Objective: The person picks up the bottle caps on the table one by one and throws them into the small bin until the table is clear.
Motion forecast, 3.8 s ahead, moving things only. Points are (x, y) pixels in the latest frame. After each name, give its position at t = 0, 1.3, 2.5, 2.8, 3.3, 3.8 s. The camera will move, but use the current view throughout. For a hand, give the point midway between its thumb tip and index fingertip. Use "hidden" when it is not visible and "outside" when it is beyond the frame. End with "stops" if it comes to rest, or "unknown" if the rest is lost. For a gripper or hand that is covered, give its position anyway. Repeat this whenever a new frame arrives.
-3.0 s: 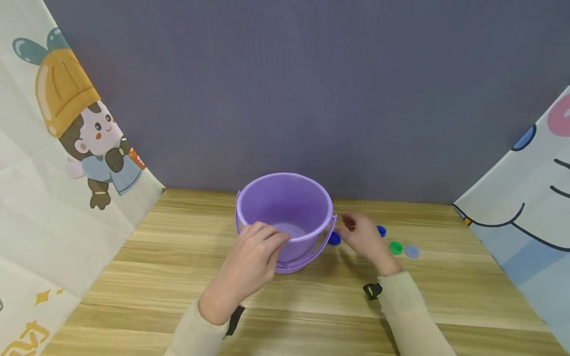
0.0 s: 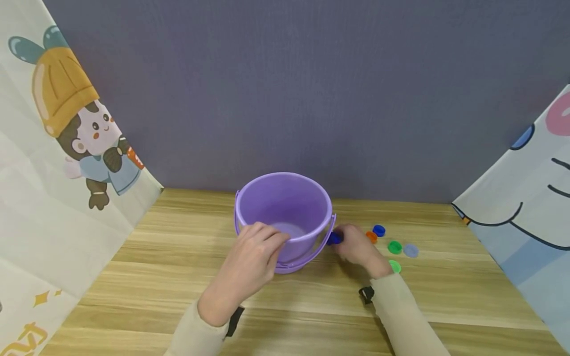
dark blue bottle cap: (335, 237) (337, 227) (343, 213) (343, 211) (346, 208) (348, 206)
right hand: (335, 245) (340, 227) (347, 214) (348, 213) (351, 210) (352, 208)

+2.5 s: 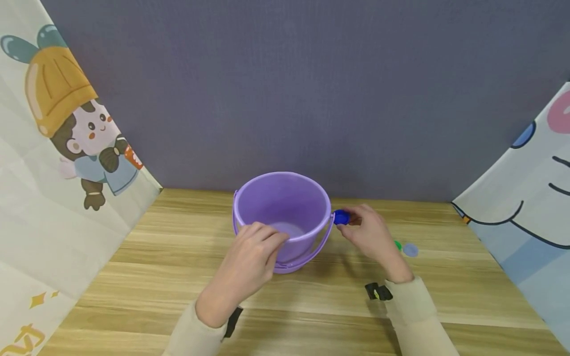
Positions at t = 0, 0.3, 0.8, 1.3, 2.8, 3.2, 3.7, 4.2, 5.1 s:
dark blue bottle cap: (340, 218) (341, 215) (344, 213) (346, 211) (337, 215) (332, 216) (332, 214) (329, 214) (311, 215)
right hand: (345, 219) (346, 218) (348, 215) (349, 213) (341, 217) (336, 219) (336, 217) (333, 217) (316, 216)

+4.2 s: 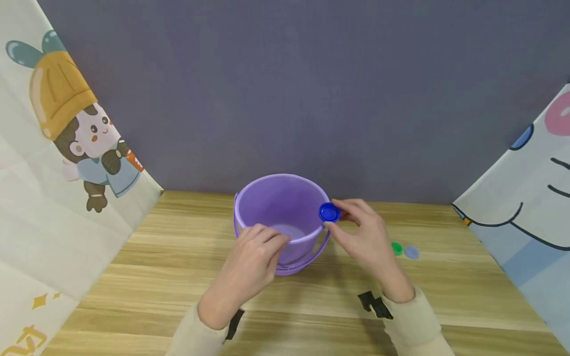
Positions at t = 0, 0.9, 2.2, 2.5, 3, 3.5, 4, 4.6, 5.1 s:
dark blue bottle cap: (329, 213) (315, 212) (299, 235) stops
right hand: (333, 215) (316, 215) (322, 215) (327, 216) (345, 216) (359, 218) (369, 220) (375, 219) (385, 217)

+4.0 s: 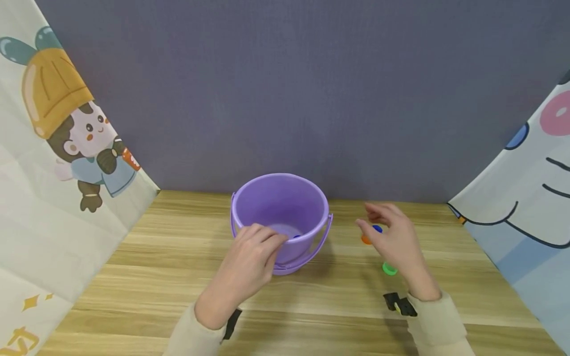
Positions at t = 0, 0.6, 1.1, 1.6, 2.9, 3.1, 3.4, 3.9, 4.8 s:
pale translucent blue bottle cap: (407, 250) (407, 250) (407, 250) (407, 250) (407, 250) (407, 250) (407, 250) (407, 250) (409, 226)
left hand: (287, 245) (287, 246) (287, 245) (287, 244) (295, 229) stops
right hand: (366, 215) (372, 213) (382, 212) (393, 212) (420, 203) (419, 205) (417, 211) (416, 218) (415, 228)

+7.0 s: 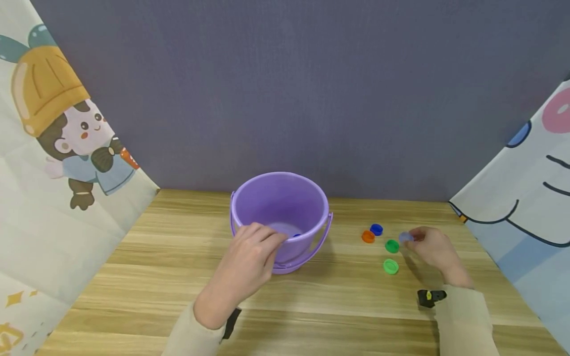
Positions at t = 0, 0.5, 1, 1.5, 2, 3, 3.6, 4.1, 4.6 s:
pale translucent blue bottle cap: (406, 237) (402, 225) (401, 229) (401, 226) (396, 237) (382, 251) (377, 249) (374, 247) (370, 245)
left hand: (286, 245) (290, 238) (286, 244) (285, 244) (274, 256) (261, 271) stops
right hand: (412, 240) (407, 228) (406, 230) (405, 225) (402, 237) (389, 251) (384, 250) (381, 248) (377, 247)

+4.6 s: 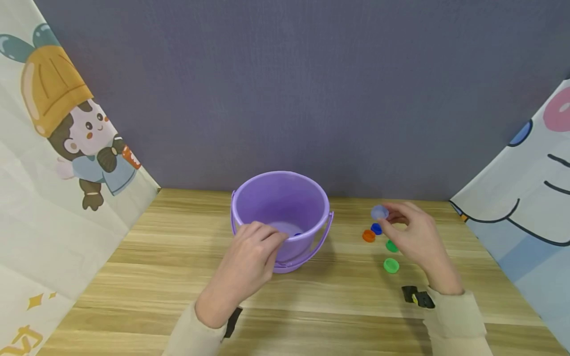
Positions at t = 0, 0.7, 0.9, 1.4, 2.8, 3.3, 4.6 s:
pale translucent blue bottle cap: (379, 213) (375, 208) (373, 208) (361, 211) (331, 206) (329, 189) hidden
left hand: (287, 243) (289, 241) (290, 240) (289, 241) (289, 240) (301, 227) (313, 206)
right hand: (384, 215) (382, 211) (378, 211) (366, 212) (336, 207) (334, 192) (345, 168)

